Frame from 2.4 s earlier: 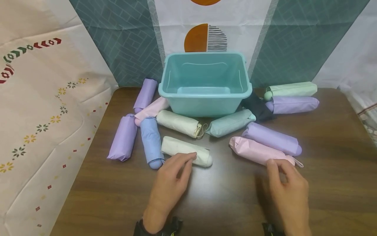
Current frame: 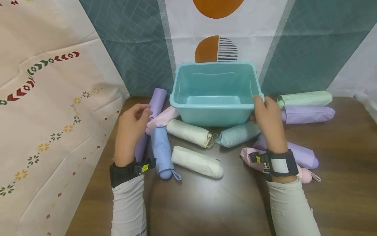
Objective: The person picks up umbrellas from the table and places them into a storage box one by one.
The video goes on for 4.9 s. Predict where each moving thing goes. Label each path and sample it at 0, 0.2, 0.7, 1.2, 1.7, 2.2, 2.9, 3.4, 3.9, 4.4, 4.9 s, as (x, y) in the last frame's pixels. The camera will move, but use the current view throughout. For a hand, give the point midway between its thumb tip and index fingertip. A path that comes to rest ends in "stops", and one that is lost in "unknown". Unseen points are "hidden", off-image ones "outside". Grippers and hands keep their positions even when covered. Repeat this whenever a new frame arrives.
purple folded umbrella: (140, 147) (140, 147) (140, 147) (140, 147) (140, 147) (140, 147) (137, 143) (136, 143) (130, 134) (128, 121) (128, 121)
left hand: (146, 109) (146, 108) (150, 108) (149, 108) (146, 110) (137, 112) (136, 130) (135, 133) (127, 122) (123, 112) (121, 112)

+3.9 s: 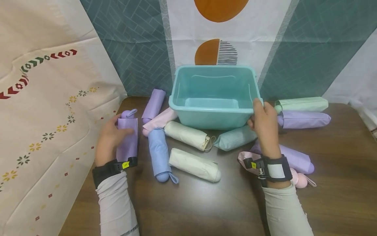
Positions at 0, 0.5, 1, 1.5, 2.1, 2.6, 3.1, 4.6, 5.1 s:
purple folded umbrella: (128, 136) (127, 122) (127, 122) (127, 123) (127, 123) (127, 122) (125, 120) (154, 116) (157, 116)
left hand: (125, 123) (121, 112) (119, 113) (122, 111) (122, 110) (121, 108) (117, 107) (150, 103) (154, 102)

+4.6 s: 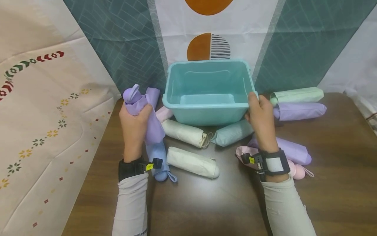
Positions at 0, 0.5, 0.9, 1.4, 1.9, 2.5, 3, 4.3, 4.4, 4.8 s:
purple folded umbrella: (145, 116) (148, 116) (154, 115) (158, 113) (156, 89) (159, 72) (166, 72) (173, 82) stops
left hand: (142, 102) (146, 101) (154, 97) (160, 95) (158, 72) (158, 52) (167, 58) (170, 69) stops

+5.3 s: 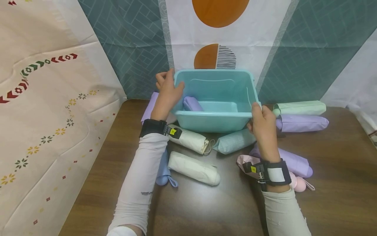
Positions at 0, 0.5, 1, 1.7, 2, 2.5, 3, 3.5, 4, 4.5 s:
left hand: (175, 74) (162, 73) (158, 79) (147, 96) (144, 102) (141, 114) (143, 119) (144, 120) (136, 120) (129, 112)

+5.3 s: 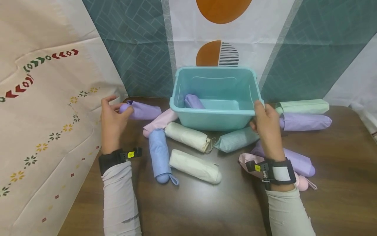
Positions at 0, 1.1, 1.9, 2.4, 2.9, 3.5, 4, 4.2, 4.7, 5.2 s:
purple folded umbrella: (141, 111) (143, 109) (142, 108) (142, 109) (143, 109) (142, 108) (132, 104) (130, 103) (137, 104) (139, 106)
left hand: (119, 101) (130, 93) (132, 97) (136, 99) (141, 106) (144, 109) (132, 102) (131, 99) (137, 98) (140, 98)

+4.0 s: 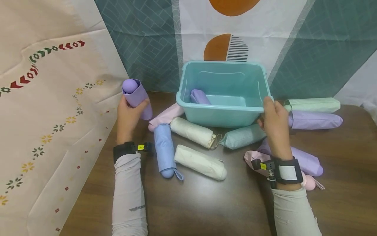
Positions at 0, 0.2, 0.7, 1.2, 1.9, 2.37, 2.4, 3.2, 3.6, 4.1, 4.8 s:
purple folded umbrella: (138, 98) (136, 97) (143, 98) (145, 100) (144, 101) (146, 100) (146, 100) (155, 99) (156, 102) (160, 104) (158, 98)
left hand: (138, 96) (137, 93) (143, 92) (147, 92) (146, 92) (147, 92) (147, 93) (157, 87) (157, 88) (152, 87) (148, 83)

